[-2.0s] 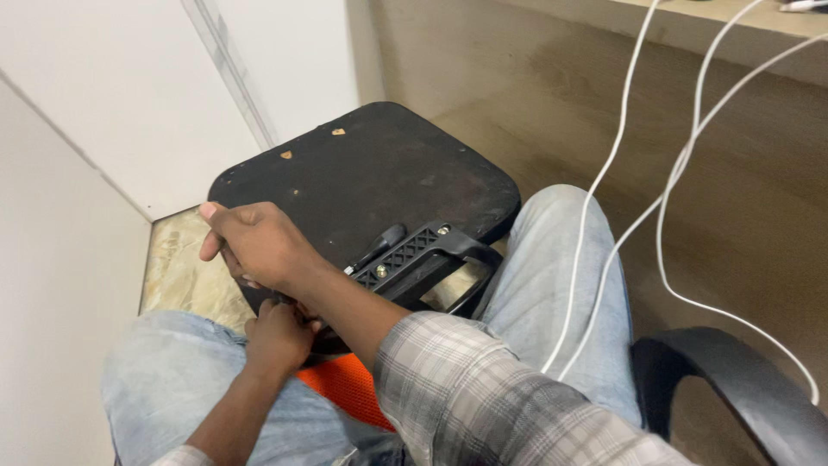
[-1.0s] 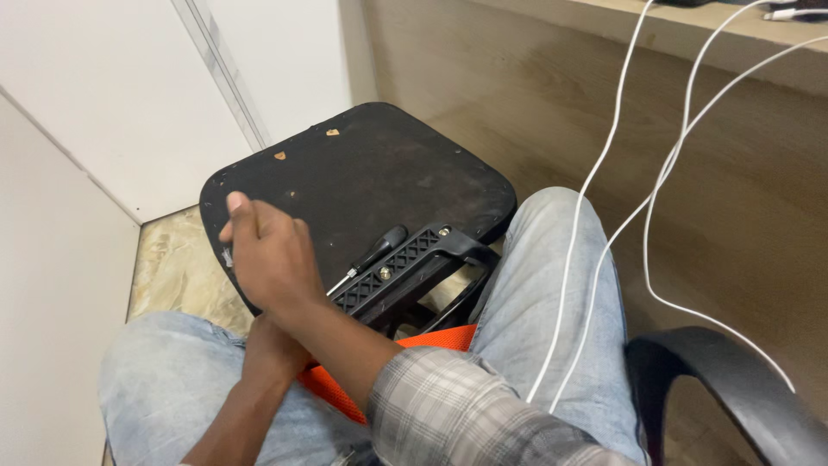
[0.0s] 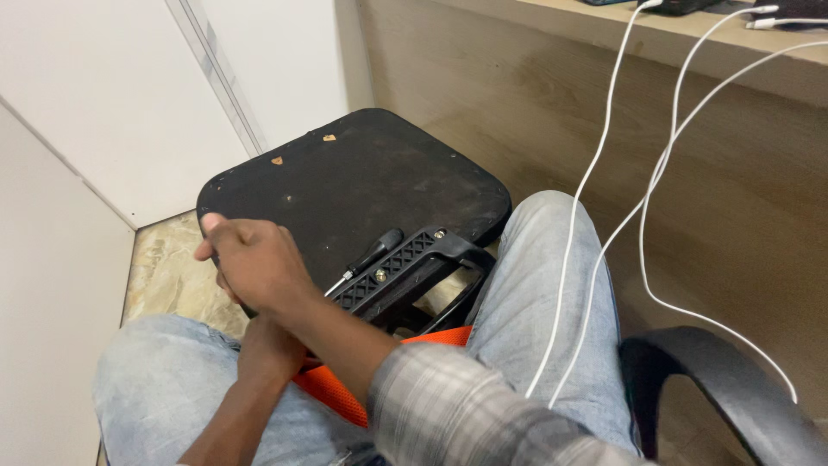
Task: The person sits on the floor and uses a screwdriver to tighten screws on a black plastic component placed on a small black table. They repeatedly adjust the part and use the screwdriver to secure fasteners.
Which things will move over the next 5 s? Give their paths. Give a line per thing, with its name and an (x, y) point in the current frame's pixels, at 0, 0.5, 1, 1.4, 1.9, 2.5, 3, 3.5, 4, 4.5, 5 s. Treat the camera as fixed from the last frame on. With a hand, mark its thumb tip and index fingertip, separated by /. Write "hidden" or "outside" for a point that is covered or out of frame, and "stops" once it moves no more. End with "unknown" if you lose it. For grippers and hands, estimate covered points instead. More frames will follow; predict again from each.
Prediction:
left hand: (311, 325)/(301, 322) (311, 322)/(301, 301) (309, 331)/(301, 324) (316, 314)/(310, 286) (311, 318)/(308, 321) (326, 329)/(305, 301) (325, 326)/(311, 300) (313, 319)/(306, 314) (311, 318)/(305, 320) (322, 326)/(315, 310) (319, 325)/(307, 310)
right hand: (204, 218)/(205, 262) (207, 207)/(217, 261) (271, 187)/(258, 231) (197, 327)/(203, 307) (172, 274)/(208, 312) (211, 232)/(215, 276) (221, 212)/(225, 251) (167, 247)/(173, 283) (151, 258)/(167, 285) (202, 208)/(206, 239) (184, 237)/(190, 277)

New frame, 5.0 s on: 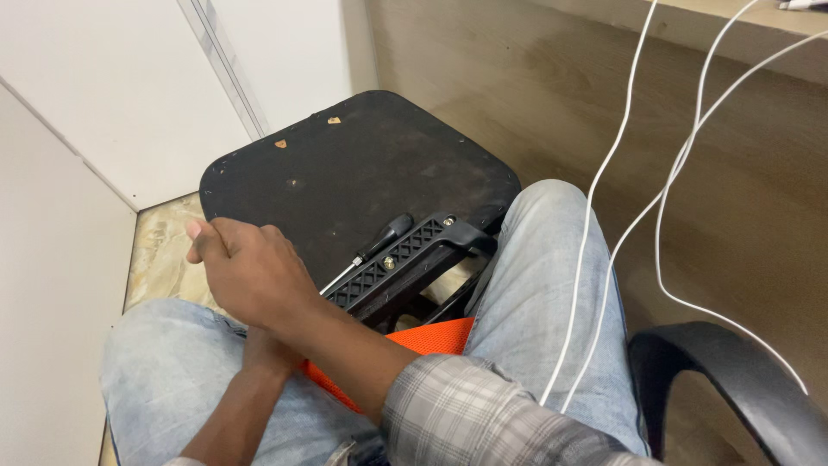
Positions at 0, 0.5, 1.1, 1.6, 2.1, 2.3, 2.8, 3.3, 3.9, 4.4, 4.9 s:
left hand: (323, 317)/(310, 303) (313, 317)/(312, 322) (313, 312)/(310, 315) (328, 319)/(317, 312) (311, 316)/(312, 324) (321, 311)/(314, 315) (318, 314)/(313, 310) (322, 327)/(313, 319) (320, 293)/(323, 276) (310, 298)/(318, 293) (304, 288)/(303, 277)
right hand: (192, 227)/(197, 267) (209, 222)/(214, 260) (229, 224)/(231, 257) (214, 207)/(208, 214) (230, 209)/(216, 250) (224, 216)/(214, 253) (180, 244)/(194, 288) (245, 196)/(237, 235) (206, 219)/(220, 277) (194, 243)/(223, 287) (186, 243)/(209, 291)

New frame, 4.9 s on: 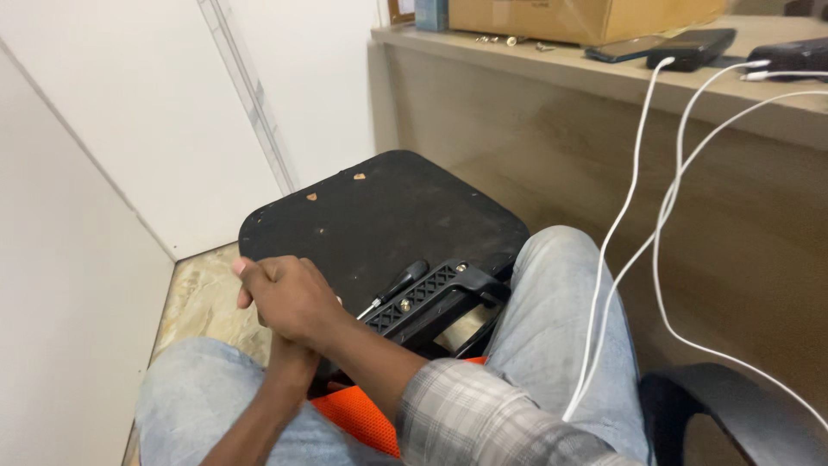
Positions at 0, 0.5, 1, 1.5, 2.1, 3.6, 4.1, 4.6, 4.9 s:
left hand: (329, 308)/(328, 299) (340, 320)/(339, 319) (333, 301)/(333, 294) (329, 311)/(339, 301) (336, 290)/(327, 285) (327, 295)/(322, 281) (331, 288)/(327, 273) (329, 292)/(326, 279) (329, 296)/(328, 285)
right hand: (236, 262)/(250, 305) (228, 270)/(241, 309) (227, 278)/(235, 309) (231, 269)/(246, 301) (243, 243)/(249, 288) (238, 278)/(246, 317) (218, 276)/(236, 307) (221, 256)/(233, 288) (234, 235)/(247, 285)

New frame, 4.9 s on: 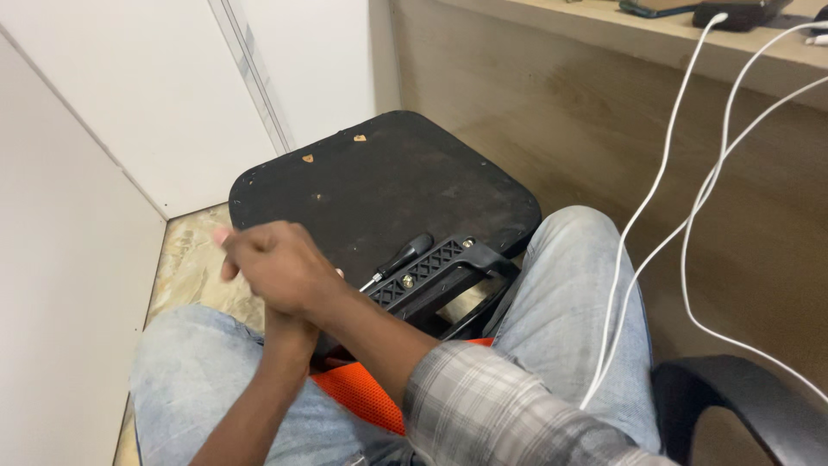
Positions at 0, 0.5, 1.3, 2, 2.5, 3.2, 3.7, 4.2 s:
screwdriver with black and dark red handle: hidden hidden hidden (364, 239) (443, 216) (470, 238) (442, 236) (436, 233)
left hand: (322, 287)/(321, 275) (319, 289)/(327, 287) (322, 289)/(327, 278) (340, 318)/(324, 297) (331, 319)/(321, 304) (397, 281)/(388, 266) (370, 283)/(364, 277) (385, 286)/(378, 280)
right hand: (220, 224)/(235, 277) (211, 229)/(219, 243) (218, 248)/(230, 283) (356, 218)/(366, 199) (441, 197)/(449, 178) (470, 222)/(480, 200) (445, 222)/(449, 199) (436, 219)/(440, 196)

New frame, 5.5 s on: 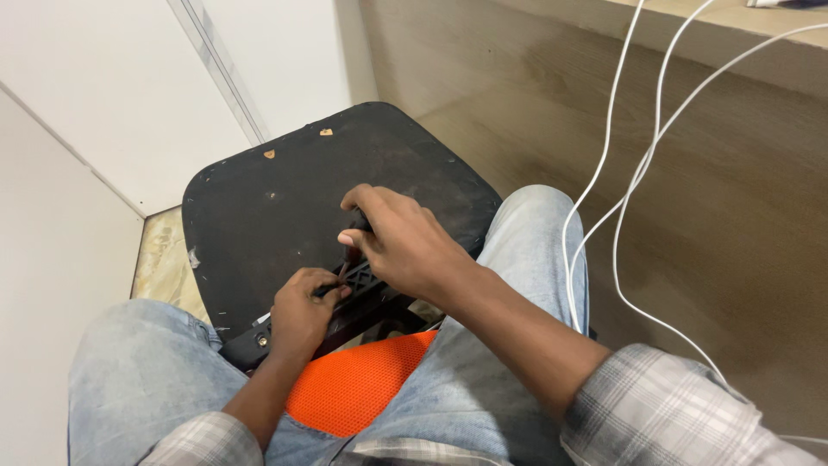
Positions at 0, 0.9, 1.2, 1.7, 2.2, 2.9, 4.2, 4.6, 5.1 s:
screwdriver with black and dark red handle: (353, 250) (356, 251) (358, 251) (342, 250) (335, 250) hidden hidden hidden hidden
left hand: (346, 288)/(339, 283) (342, 292)/(339, 284) (344, 289)/(339, 283) (347, 290)/(342, 284) (346, 287)/(339, 281) (346, 287)/(338, 279) (342, 286)/(336, 276) (342, 253)/(319, 225) (333, 242)/(320, 221)
right hand: (343, 235)/(353, 206) (347, 236)/(356, 215) (352, 233)/(362, 212) (324, 230)/(329, 213) (310, 232)/(334, 206) (306, 238)/(332, 215) (289, 233)/(309, 219) (298, 242)/(316, 222) (307, 239)/(308, 217)

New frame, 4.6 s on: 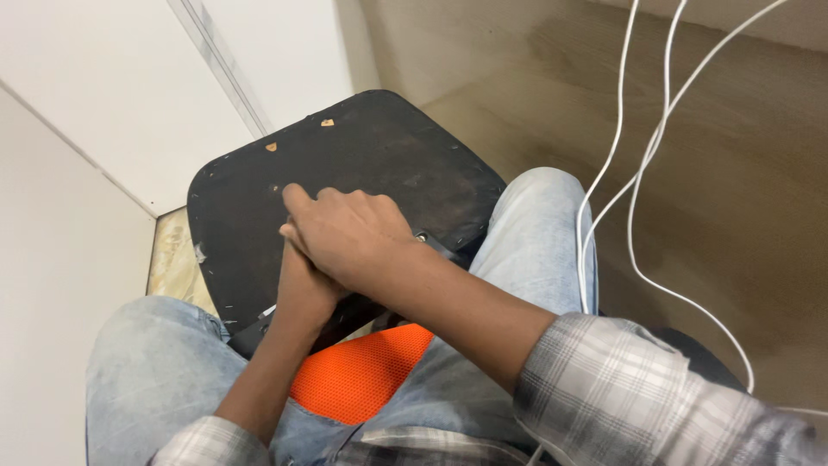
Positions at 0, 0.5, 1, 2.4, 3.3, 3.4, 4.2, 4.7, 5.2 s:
left hand: (337, 243)/(313, 215) (326, 231)/(313, 211) (330, 223)/(323, 213) (333, 235)/(325, 230) (329, 224)/(327, 219) (325, 224)/(318, 218) (351, 229)/(339, 217) (321, 219)/(328, 219) (327, 228)/(314, 205)
right hand: (289, 232)/(308, 212) (298, 229)/(298, 206) (311, 243)/(283, 223) (271, 238)/(304, 221) (291, 241)/(278, 230) (296, 233)/(290, 216) (307, 238)/(288, 207) (308, 255)/(268, 229) (320, 236)/(306, 209)

